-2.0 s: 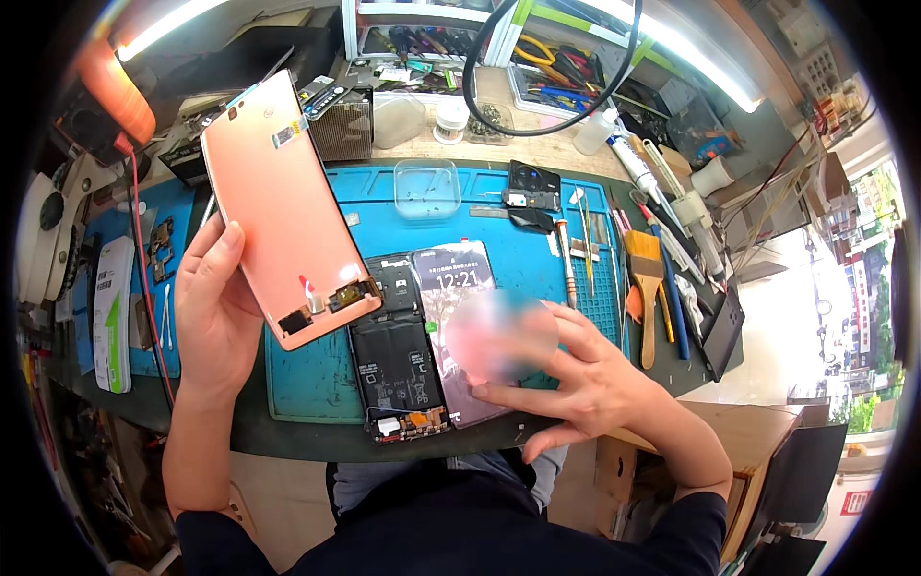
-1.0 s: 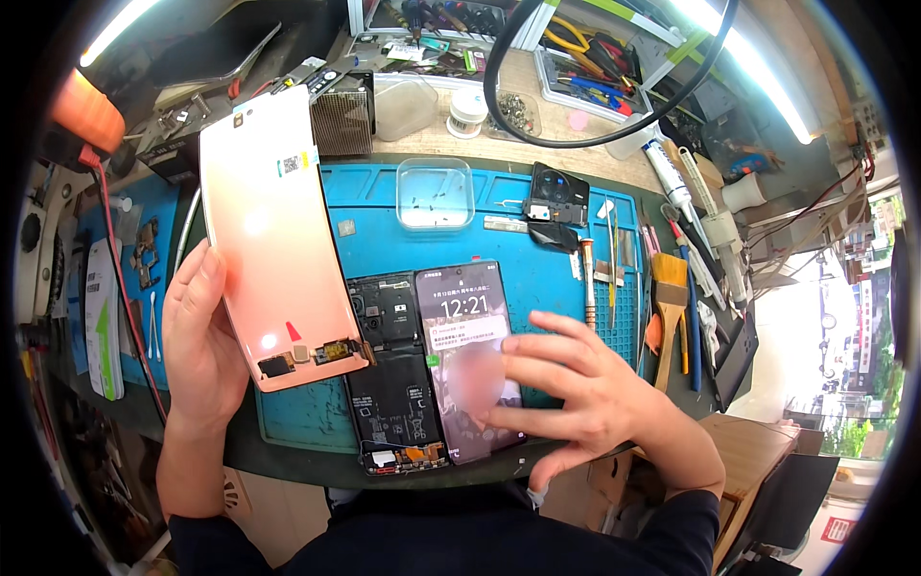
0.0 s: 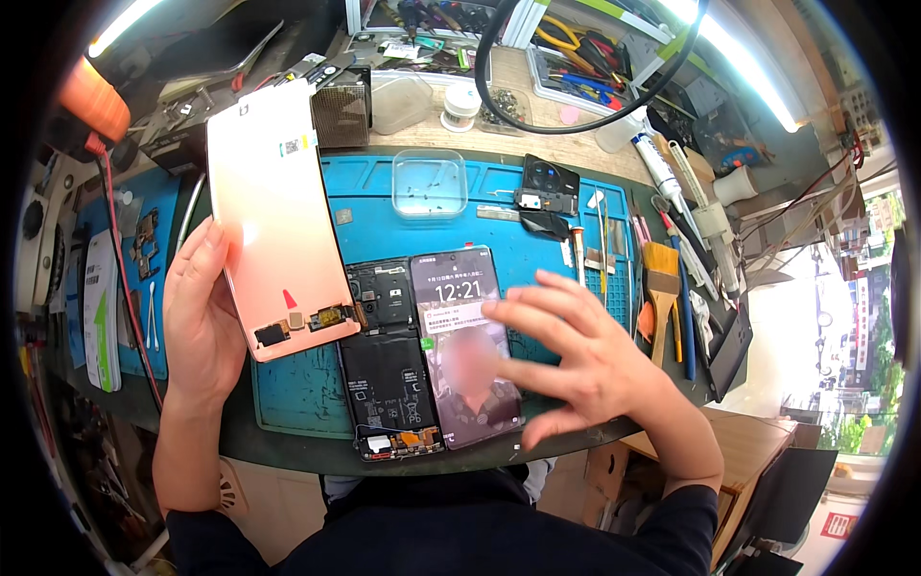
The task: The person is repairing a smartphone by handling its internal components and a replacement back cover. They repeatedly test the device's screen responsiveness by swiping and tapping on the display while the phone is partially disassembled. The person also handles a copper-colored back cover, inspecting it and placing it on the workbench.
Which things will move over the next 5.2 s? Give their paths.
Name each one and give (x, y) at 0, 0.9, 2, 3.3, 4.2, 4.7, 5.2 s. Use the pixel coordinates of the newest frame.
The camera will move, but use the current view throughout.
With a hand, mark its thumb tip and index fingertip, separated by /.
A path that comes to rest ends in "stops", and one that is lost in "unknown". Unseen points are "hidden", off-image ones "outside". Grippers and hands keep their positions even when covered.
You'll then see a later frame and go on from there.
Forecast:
copper-colored phone panel: (275, 219) (273, 218) (566, 367) (671, 293) stops
left hand: (210, 219)/(250, 212) (208, 218)/(251, 210) (471, 427)/(495, 373) (434, 477)/(417, 399) (434, 467)/(421, 384) stops
right hand: (519, 450)/(497, 363) (514, 430)/(493, 343) (613, 383)/(599, 334) (528, 480)/(483, 400) (533, 450)/(502, 348) (533, 456)/(509, 365) (505, 408)/(488, 318)

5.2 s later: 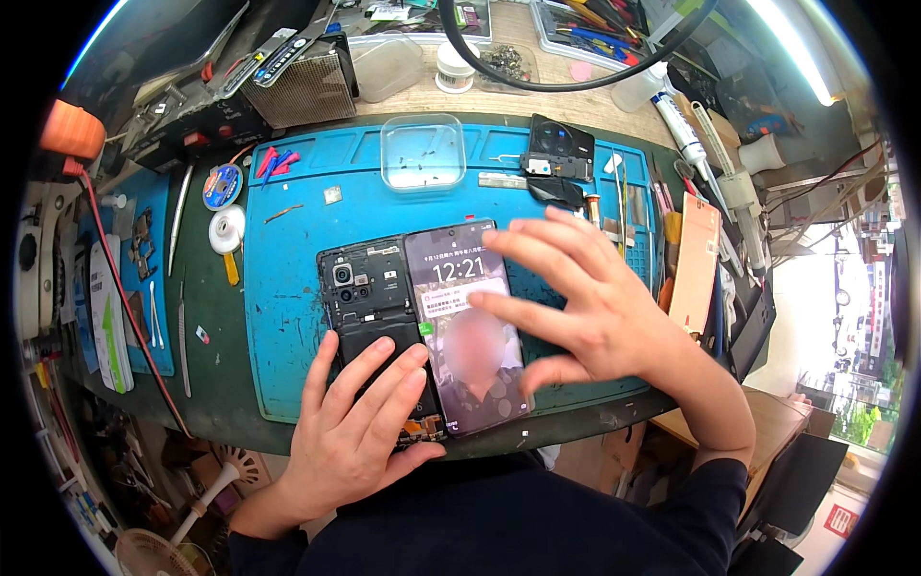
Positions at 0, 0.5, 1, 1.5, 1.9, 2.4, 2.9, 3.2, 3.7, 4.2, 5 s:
left hand: (441, 449)/(422, 369) (422, 457)/(393, 399) (410, 436)/(427, 422) (408, 439)/(402, 412) (372, 390)/(335, 356) (365, 396)/(329, 357) (362, 401)/(325, 361) (364, 401)/(325, 360) (363, 399)/(325, 358) (376, 405)/(330, 362) (418, 440)/(368, 378)
right hand: (514, 393)/(496, 297) (529, 392)/(521, 272) (529, 417)/(522, 378) (547, 386)/(553, 336) (424, 473)/(402, 386) (382, 485)/(402, 388) (380, 493)/(404, 394) (379, 492)/(404, 392) (381, 487)/(403, 392) (544, 423)/(532, 329) (527, 364)/(521, 252)

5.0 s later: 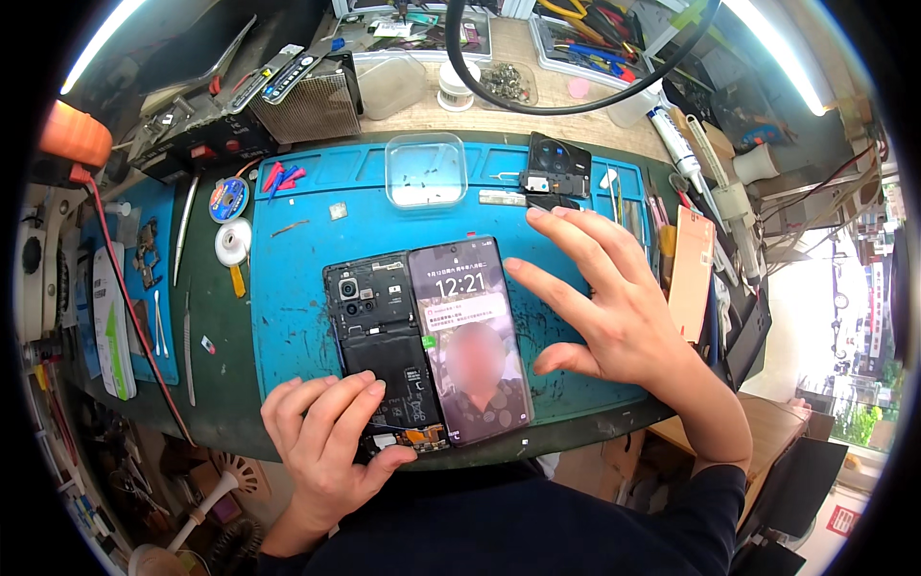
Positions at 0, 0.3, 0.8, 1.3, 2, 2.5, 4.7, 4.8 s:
right hand: (526, 375)/(519, 266) (536, 468)/(501, 382) (512, 357)/(497, 254) (531, 452)/(497, 348) (517, 359)/(509, 256) (535, 465)/(504, 383) (514, 358)/(509, 262) (514, 355)/(512, 258)

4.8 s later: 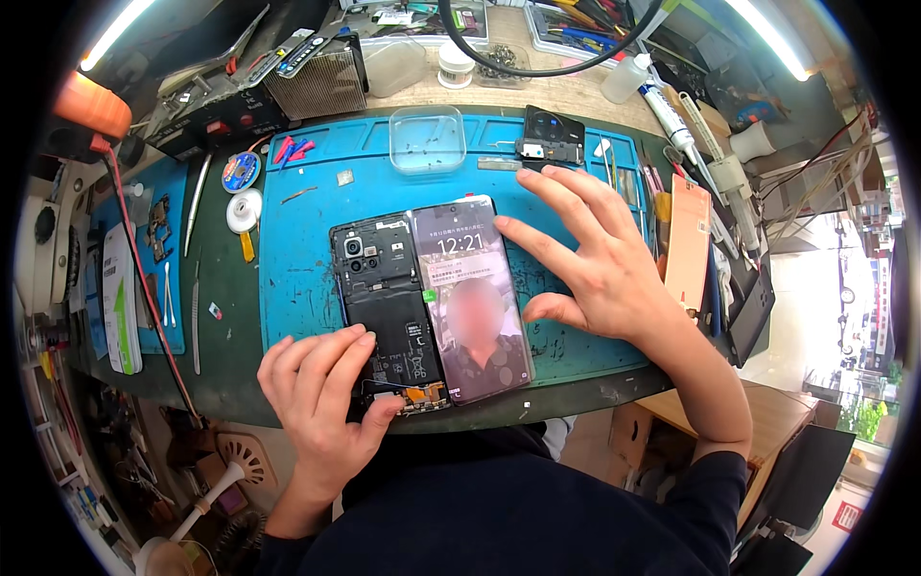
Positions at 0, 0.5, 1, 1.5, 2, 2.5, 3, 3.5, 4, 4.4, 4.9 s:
left hand: (409, 393)/(364, 339) (353, 355)/(327, 311) (420, 418)/(419, 392) (417, 406)/(427, 391) (419, 407)/(424, 391) (408, 406)/(424, 399) (406, 407)/(424, 399) (408, 420)/(381, 375) (360, 350)/(329, 308) (367, 344)/(339, 322) (364, 344)/(339, 321)
right hand: (515, 317)/(510, 223) (524, 338)/(518, 227) (528, 362)/(526, 255) (552, 367)/(554, 253) (562, 364)/(562, 246) (559, 364)/(562, 244) (556, 364)/(560, 249) (527, 422)/(496, 331) (513, 318)/(513, 217) (464, 442)/(438, 323) (402, 468)/(403, 356)

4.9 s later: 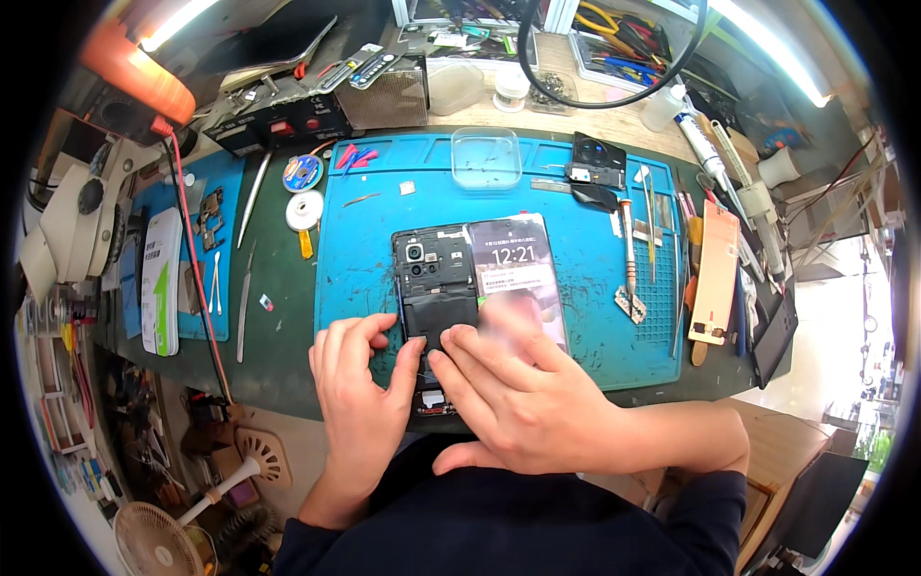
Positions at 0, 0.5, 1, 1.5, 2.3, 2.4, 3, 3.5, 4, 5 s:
right hand: (440, 465)/(453, 357) (429, 454)/(444, 370) (442, 454)/(446, 372) (567, 409)/(548, 325) (567, 424)/(555, 341) (567, 430)/(555, 349) (577, 478)/(536, 391) (567, 420)/(552, 297) (568, 252)/(556, 222) (509, 220)/(536, 214)

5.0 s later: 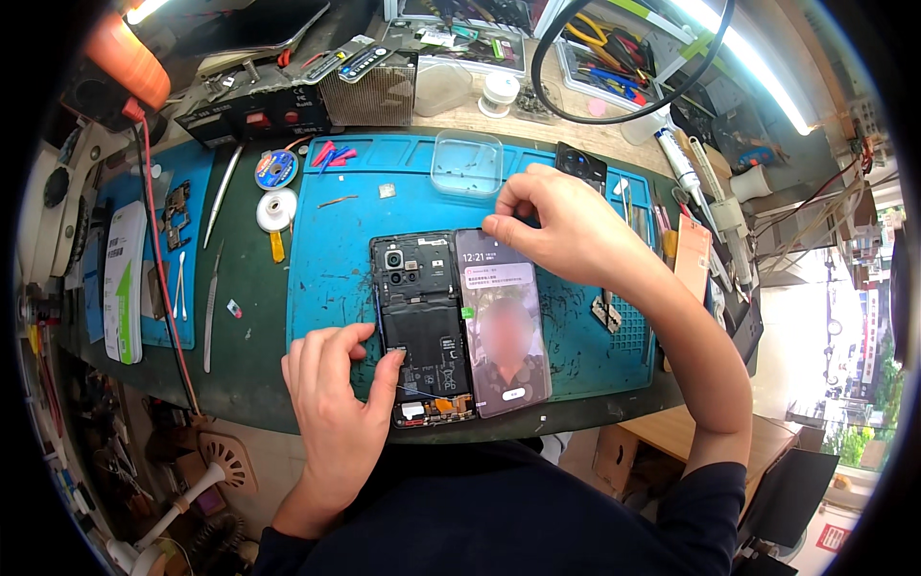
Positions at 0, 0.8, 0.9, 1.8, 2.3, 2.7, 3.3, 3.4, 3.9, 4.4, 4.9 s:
right hand: (488, 227)/(513, 222) (545, 423)/(537, 346) (544, 438)/(530, 365) (552, 337)/(551, 248) (550, 342)/(555, 250) (563, 350)/(560, 248) (563, 353)/(563, 250) (563, 353)/(564, 250) (565, 355)/(561, 250) (571, 357)/(559, 251) (553, 356)/(559, 253)

